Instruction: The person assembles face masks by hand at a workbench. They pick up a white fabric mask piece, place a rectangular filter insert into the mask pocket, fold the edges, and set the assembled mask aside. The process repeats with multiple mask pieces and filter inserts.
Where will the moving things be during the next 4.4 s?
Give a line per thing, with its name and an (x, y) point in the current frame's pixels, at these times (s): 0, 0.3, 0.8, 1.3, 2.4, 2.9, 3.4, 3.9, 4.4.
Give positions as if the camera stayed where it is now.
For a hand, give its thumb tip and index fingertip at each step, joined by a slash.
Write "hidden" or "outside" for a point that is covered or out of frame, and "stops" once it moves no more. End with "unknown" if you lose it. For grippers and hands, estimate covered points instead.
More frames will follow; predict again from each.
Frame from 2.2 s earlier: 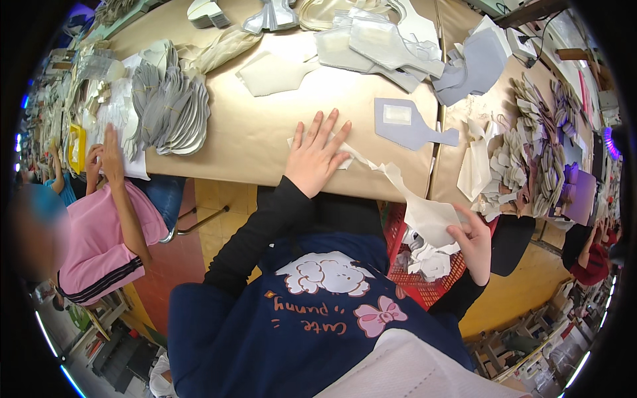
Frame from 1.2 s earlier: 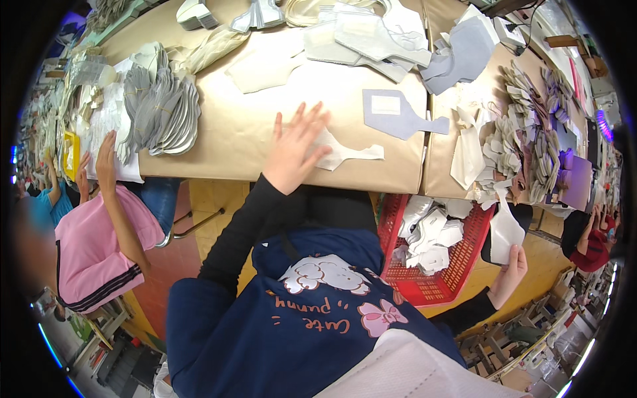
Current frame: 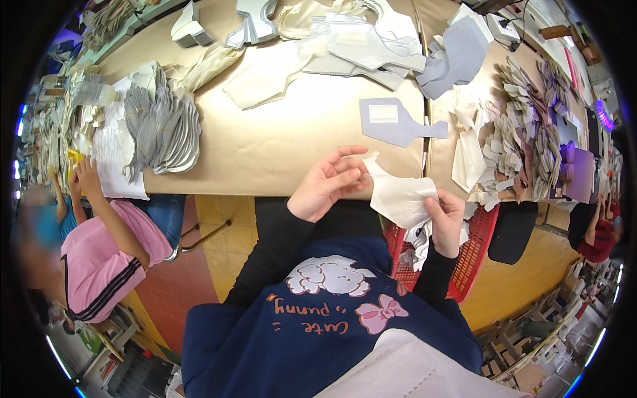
cream fabric mask piece: (400, 197) (391, 208) (376, 188) (354, 173) (327, 158) (352, 168) (345, 170) (321, 240) (309, 203)
left hand: (351, 164)/(364, 151) (352, 164)/(356, 149) (357, 173)/(337, 128) (301, 143)/(307, 137) (314, 134)/(314, 115) (349, 162)/(352, 122) (337, 173)/(309, 104) (324, 230)/(319, 194) (306, 206)/(312, 193)
right hand: (423, 200)/(418, 192) (412, 207)/(408, 200) (383, 200)/(390, 180) (362, 175)/(364, 162) (425, 201)/(428, 194) (471, 173)/(467, 167) (473, 184)/(468, 178) (465, 196)/(462, 178) (350, 190)/(336, 203)

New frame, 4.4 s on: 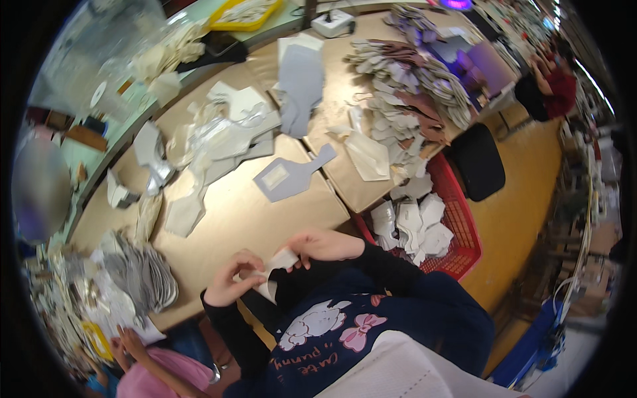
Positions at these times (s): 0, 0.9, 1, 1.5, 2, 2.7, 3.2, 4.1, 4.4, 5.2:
cream fabric mask piece: (271, 277) (237, 248) (247, 247) (251, 245) (249, 246) (256, 241) (253, 240) (247, 252) (254, 241) (257, 244)
left hand: (264, 281)/(260, 269) (248, 245)/(254, 233) (253, 245)/(255, 233) (267, 252)/(253, 235) (262, 251)/(245, 234) (266, 250)/(249, 233) (265, 247)/(246, 231) (262, 257)/(243, 236) (267, 254)/(247, 233) (272, 255)/(251, 235)
right hand: (283, 250)/(284, 265) (264, 241)/(256, 231) (265, 239)/(259, 234) (270, 242)/(264, 239) (272, 244)/(267, 243) (275, 236)/(271, 234) (274, 240)/(267, 238) (284, 253)/(283, 251) (279, 248)/(272, 246) (280, 244)/(277, 243)

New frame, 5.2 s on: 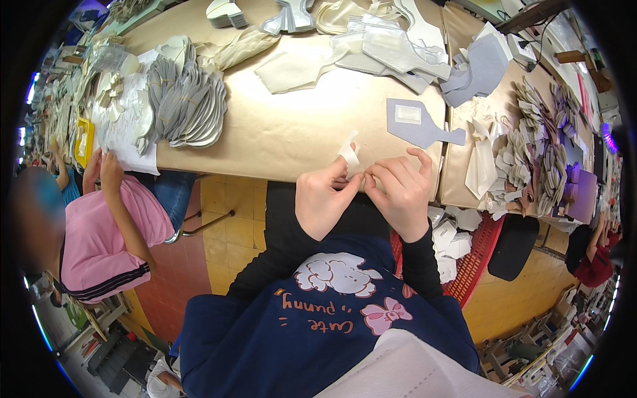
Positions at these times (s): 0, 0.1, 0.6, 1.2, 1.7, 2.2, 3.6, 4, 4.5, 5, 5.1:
cream fabric mask piece: (350, 156) (352, 156) (355, 158) (354, 160) (355, 160) (355, 159) (356, 162) (363, 161) (361, 169) stops
left hand: (354, 177)/(350, 143) (356, 176)/(351, 142) (360, 177)/(360, 152) (360, 172)/(367, 163) (363, 175)/(365, 168) (365, 175)/(367, 169) (362, 175)/(363, 170) (365, 177)/(367, 167) (355, 175)/(359, 165) (358, 177)/(363, 173) (358, 179)/(365, 178)
right hand: (372, 173)/(373, 171) (373, 173)/(375, 171) (375, 174)/(376, 172) (377, 175)/(377, 169) (379, 173)/(378, 170) (377, 173)/(378, 171) (376, 175)/(376, 170) (377, 173)/(379, 171) (430, 158)/(432, 160) (372, 178)/(376, 173) (374, 178)/(379, 175)

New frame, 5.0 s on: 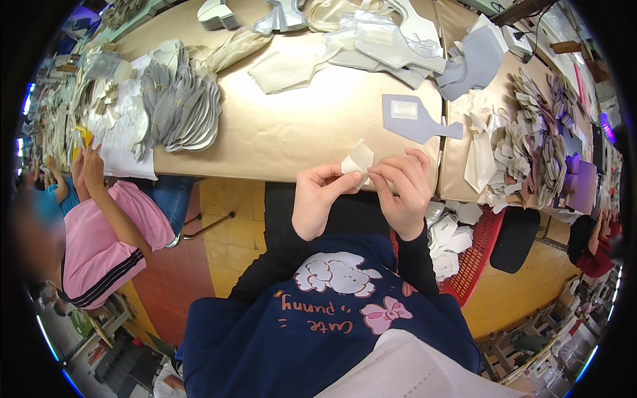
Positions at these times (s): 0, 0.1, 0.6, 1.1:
cream fabric mask piece: (358, 162) (360, 165) (343, 157) (345, 158)
left hand: (355, 175)/(360, 171) (355, 176)/(362, 176) (338, 166)/(347, 163) (354, 177)/(353, 164)
right hand: (369, 175)/(373, 169) (371, 175)/(376, 172) (388, 192)/(395, 190) (370, 177)/(371, 171)

